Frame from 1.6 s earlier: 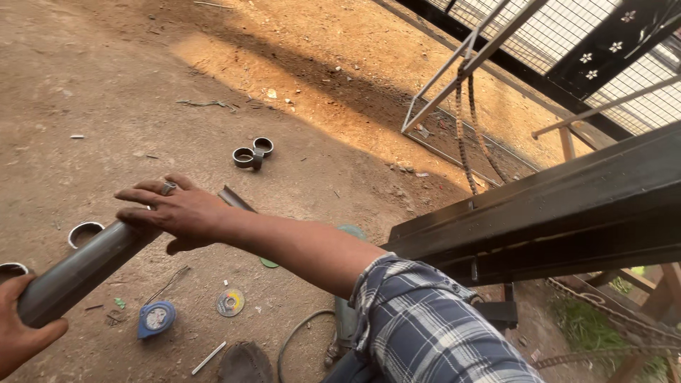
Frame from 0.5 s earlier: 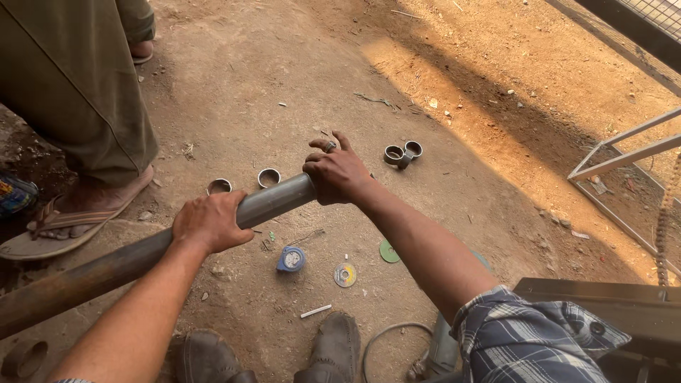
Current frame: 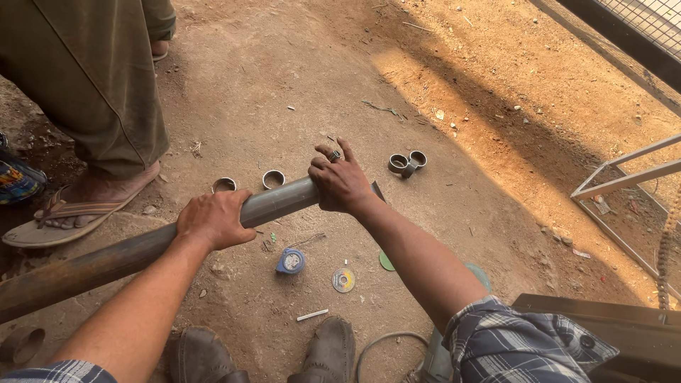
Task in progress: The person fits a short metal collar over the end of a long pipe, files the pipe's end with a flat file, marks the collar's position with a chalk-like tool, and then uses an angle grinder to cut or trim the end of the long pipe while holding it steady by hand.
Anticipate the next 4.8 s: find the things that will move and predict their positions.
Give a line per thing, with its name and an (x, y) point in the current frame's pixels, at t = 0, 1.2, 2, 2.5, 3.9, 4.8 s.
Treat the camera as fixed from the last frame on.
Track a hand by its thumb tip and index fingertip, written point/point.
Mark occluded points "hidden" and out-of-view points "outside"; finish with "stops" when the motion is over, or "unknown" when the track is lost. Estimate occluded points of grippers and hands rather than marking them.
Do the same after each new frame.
long steel pipe: (165, 243) (168, 243) (170, 239) (156, 245) (185, 235) (151, 258)
angle grinder: (439, 346) (439, 346) (439, 346) (439, 346) (451, 308) (566, 195)
short metal collar: hidden hidden (341, 271) (319, 253) stops
left hand: (252, 235)/(250, 201) (252, 237)/(246, 200) (254, 236)/(246, 196) (242, 237)/(247, 203) (264, 227)/(253, 191) (383, 308)/(367, 230)
right hand: (326, 191)/(317, 177) (329, 192)/(322, 179) (349, 284)/(343, 258) (373, 271)/(364, 245) (433, 312)/(447, 317) (494, 187)/(506, 165)

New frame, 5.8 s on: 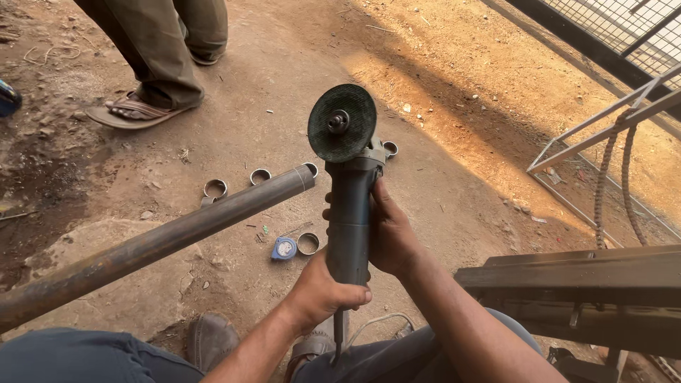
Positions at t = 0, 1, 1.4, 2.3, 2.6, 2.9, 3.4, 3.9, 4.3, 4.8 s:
angle grinder: (350, 197) (388, 179) (363, 184) (355, 191) stops
left hand: (367, 295)/(358, 267) (306, 297)/(299, 250) (205, 250)/(196, 200) (192, 236)/(193, 214) stops
right hand: (383, 178)/(335, 186) (376, 185)/(375, 179) (350, 186)/(357, 180) (343, 194)/(351, 184) (341, 194)/(352, 186) stops

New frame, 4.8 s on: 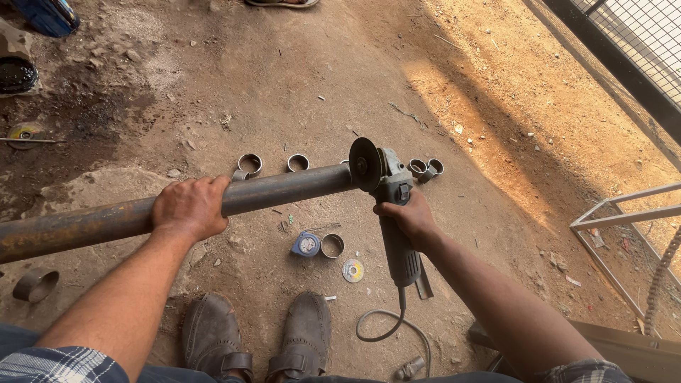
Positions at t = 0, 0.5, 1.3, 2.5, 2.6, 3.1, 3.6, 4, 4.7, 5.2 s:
long steel pipe: (182, 206) (182, 208) (183, 208) (160, 210) (159, 212) (156, 212) (157, 213) (157, 213) (154, 213) (152, 214)

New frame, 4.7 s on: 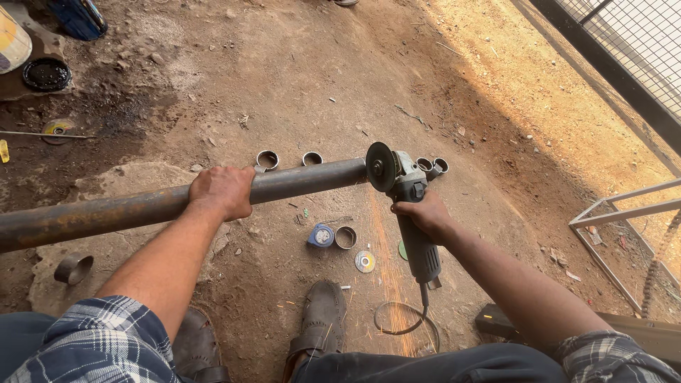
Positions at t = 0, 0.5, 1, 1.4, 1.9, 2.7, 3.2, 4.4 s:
long steel pipe: (188, 201) (187, 201) (186, 201) (195, 198) (224, 193) (196, 198) stops
right hand: (394, 210)/(404, 204) (392, 212)/(405, 203) (392, 211)/(406, 200) (390, 202)/(397, 200) (383, 205)/(389, 192) (395, 196)/(406, 192) (392, 199)/(401, 200) (393, 205)/(402, 202)

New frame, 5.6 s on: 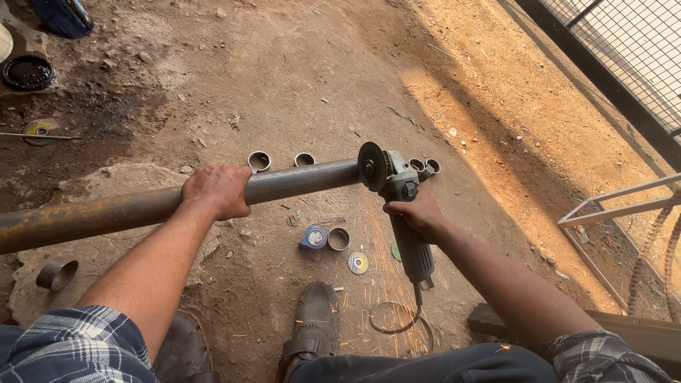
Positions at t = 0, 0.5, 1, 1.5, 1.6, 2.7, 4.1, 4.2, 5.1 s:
left hand: (241, 209)/(243, 182) (241, 208)/(243, 181) (241, 209)/(242, 181) (235, 194)/(244, 180) (235, 199)/(245, 183) (242, 206)/(248, 182) (245, 209)/(248, 183) (245, 209)/(248, 183) (246, 203)/(250, 181)

